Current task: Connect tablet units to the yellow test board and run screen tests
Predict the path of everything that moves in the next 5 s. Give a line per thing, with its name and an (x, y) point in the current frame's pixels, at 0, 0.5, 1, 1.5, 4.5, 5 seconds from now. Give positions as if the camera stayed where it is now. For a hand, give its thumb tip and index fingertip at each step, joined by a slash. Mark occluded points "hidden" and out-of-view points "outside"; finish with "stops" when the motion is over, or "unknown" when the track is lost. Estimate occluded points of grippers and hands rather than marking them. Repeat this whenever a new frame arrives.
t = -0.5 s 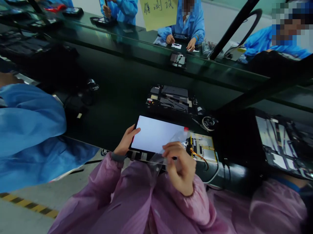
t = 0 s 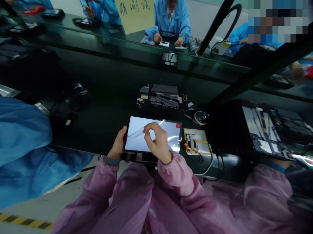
tablet unit with black screen and open back: (153, 135) (154, 136) (153, 136) (153, 137) (142, 138) (145, 138)
clear protective screen film: (149, 133) (157, 135) (157, 136) (157, 136) hidden hidden
white cable: (207, 169) (207, 169) (207, 169) (207, 169) (224, 166) (211, 160)
right hand: (149, 131)/(145, 134) (143, 145)/(138, 139) (149, 147)/(144, 140) (182, 165)/(179, 156) (196, 141)/(189, 143) (184, 141)/(181, 144)

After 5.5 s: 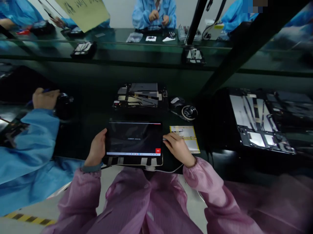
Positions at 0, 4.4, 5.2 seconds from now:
left hand: (104, 131)/(107, 128) (109, 137)/(108, 122) (105, 142)/(104, 123)
right hand: (164, 140)/(161, 138) (160, 136)/(164, 141) (161, 133)/(165, 140)

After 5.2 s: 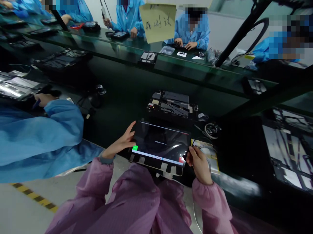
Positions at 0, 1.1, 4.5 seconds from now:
left hand: (137, 140)/(135, 122) (137, 130)/(139, 130) unknown
right hand: (188, 146)/(189, 153) (215, 181)/(222, 174) (210, 153)/(205, 149)

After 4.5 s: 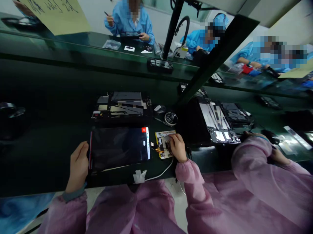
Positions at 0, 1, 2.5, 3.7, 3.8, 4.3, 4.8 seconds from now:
tablet unit with black screen and open back: hidden (120, 147) (117, 144) (117, 144) (117, 144) (124, 147) (108, 150)
right hand: (172, 138)/(167, 136) (173, 139)/(168, 136) (191, 150)/(181, 149) (159, 143)/(160, 142) (163, 141)/(162, 141) (146, 141)/(148, 141) (155, 150)/(154, 148)

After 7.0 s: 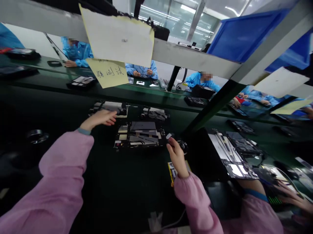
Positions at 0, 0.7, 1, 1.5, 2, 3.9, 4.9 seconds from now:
tablet unit with black screen and open back: (140, 135) (133, 188) (132, 196) (128, 195) (134, 196) (136, 193) (137, 185)
left hand: (115, 112)/(113, 116) (103, 182)/(100, 163) (106, 188)/(107, 174) (146, 223)/(150, 198) (102, 221)/(104, 202) (96, 221)/(109, 216) (179, 189)/(180, 186)
right hand: (169, 146)/(169, 139) (168, 202)/(168, 186) (155, 197)/(154, 184) (147, 195)/(148, 195) (169, 198)/(163, 190) (168, 196)/(163, 188) (186, 187)/(183, 183)

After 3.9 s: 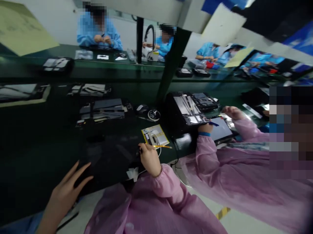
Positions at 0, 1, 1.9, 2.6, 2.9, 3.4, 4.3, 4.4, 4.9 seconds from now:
tablet unit with black screen and open back: (112, 156) (111, 150) (111, 146) (106, 149) (106, 147) stops
left hand: (79, 184)/(92, 178) (150, 143)/(151, 142) (148, 141)/(147, 142) (144, 141)/(143, 141) (144, 142)/(144, 142) (143, 141)/(142, 142) stops
right hand: (142, 150)/(138, 146) (155, 140)/(154, 139) (156, 138)/(152, 138) (153, 140)/(150, 139) (152, 140)/(147, 137) (152, 140)/(147, 138) (151, 138)/(148, 136) (150, 138)/(146, 137) (148, 138)/(145, 138)

